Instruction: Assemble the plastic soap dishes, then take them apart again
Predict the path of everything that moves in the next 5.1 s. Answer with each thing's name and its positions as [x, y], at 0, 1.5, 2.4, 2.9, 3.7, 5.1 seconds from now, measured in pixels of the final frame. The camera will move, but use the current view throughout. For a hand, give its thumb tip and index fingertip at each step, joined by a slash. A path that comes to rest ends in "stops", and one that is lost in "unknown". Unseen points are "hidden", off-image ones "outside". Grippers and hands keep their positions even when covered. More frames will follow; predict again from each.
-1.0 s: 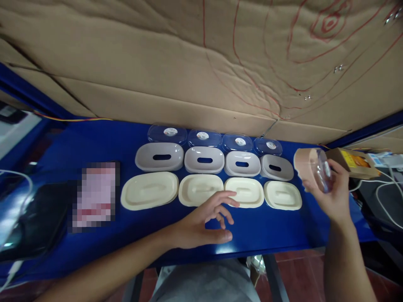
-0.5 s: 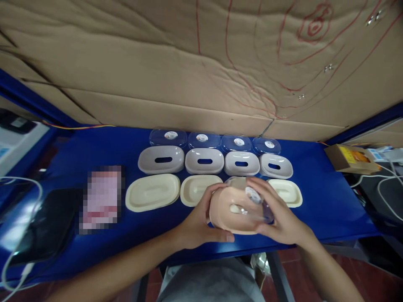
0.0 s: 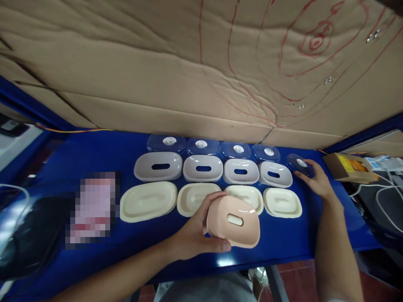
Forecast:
peach soap dish tray: [234, 221] [228, 218] [315, 214] [309, 195] [304, 177] [304, 177]
clear soap dish lid: [300, 164] [291, 156] stops
cream soap dish base: hidden hidden [234, 234] [235, 233] [240, 239] [316, 208]
left hand: [229, 253]/[225, 196] [222, 236]/[228, 196] [221, 251]/[229, 204] [225, 251]/[232, 203] [232, 278]/[238, 211] [172, 230]/[179, 219]
right hand: [295, 171]/[301, 161] [222, 246]/[232, 197] [307, 230]/[320, 198] unknown

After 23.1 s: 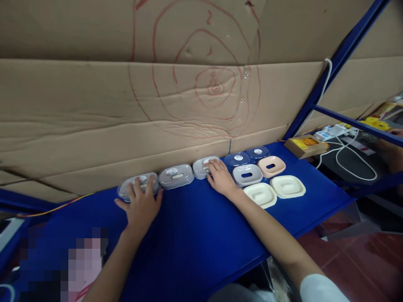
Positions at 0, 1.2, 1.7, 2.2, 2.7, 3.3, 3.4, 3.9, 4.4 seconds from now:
cream soap dish base: [260, 195] [215, 210] [201, 217] [208, 219] [198, 223] hidden hidden hidden hidden
grey soap dish tray: [247, 174] [247, 175] [226, 182] [228, 185] [214, 207] [207, 213] stops
clear soap dish lid: [237, 159] [237, 159] [237, 159] [237, 159] [237, 159] [237, 159] [237, 159] [236, 159] [238, 188]
left hand: [162, 188]/[153, 177] [207, 228]/[212, 210] [197, 227]/[198, 206] [197, 234]/[199, 208] [202, 232]/[190, 198] [207, 234]/[198, 199] [207, 234]/[197, 199] [204, 231]/[199, 202] [204, 234]/[199, 203]
right hand: [208, 174]/[205, 163] [236, 181]/[233, 175] [230, 200]/[221, 179] [234, 195]/[227, 178] [223, 216]/[215, 197] [218, 226]/[207, 202] [218, 226]/[207, 203] [230, 183]/[228, 165] [236, 190]/[232, 174]

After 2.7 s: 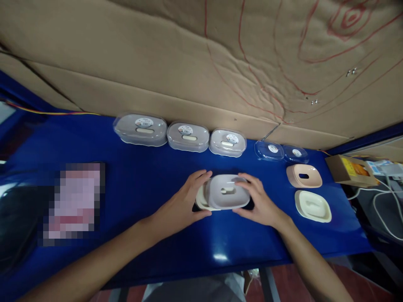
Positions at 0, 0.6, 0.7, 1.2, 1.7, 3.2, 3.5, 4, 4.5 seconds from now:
grey soap dish tray: [227, 192] [220, 195] [220, 196] [220, 196] [220, 198] [222, 200] [222, 199] [265, 169] [268, 156]
clear soap dish lid: [269, 151] [269, 151] [269, 151] [268, 150] [256, 181] [224, 198] [223, 197] [266, 166] [269, 154]
left hand: [206, 210]/[209, 173] [211, 215]/[217, 178] [211, 215]/[217, 177] [209, 211]/[216, 181] [208, 214]/[216, 182] [214, 216]/[218, 180] [215, 214]/[216, 177] [209, 205]/[217, 183] [207, 204]/[217, 186]
right hand: [235, 207]/[234, 183] [226, 213]/[224, 185] [226, 213]/[223, 186] [253, 173]/[260, 154] [258, 184]/[258, 165] [219, 223]/[228, 182] [218, 220]/[228, 181] [266, 178]/[274, 162] [268, 172]/[274, 159]

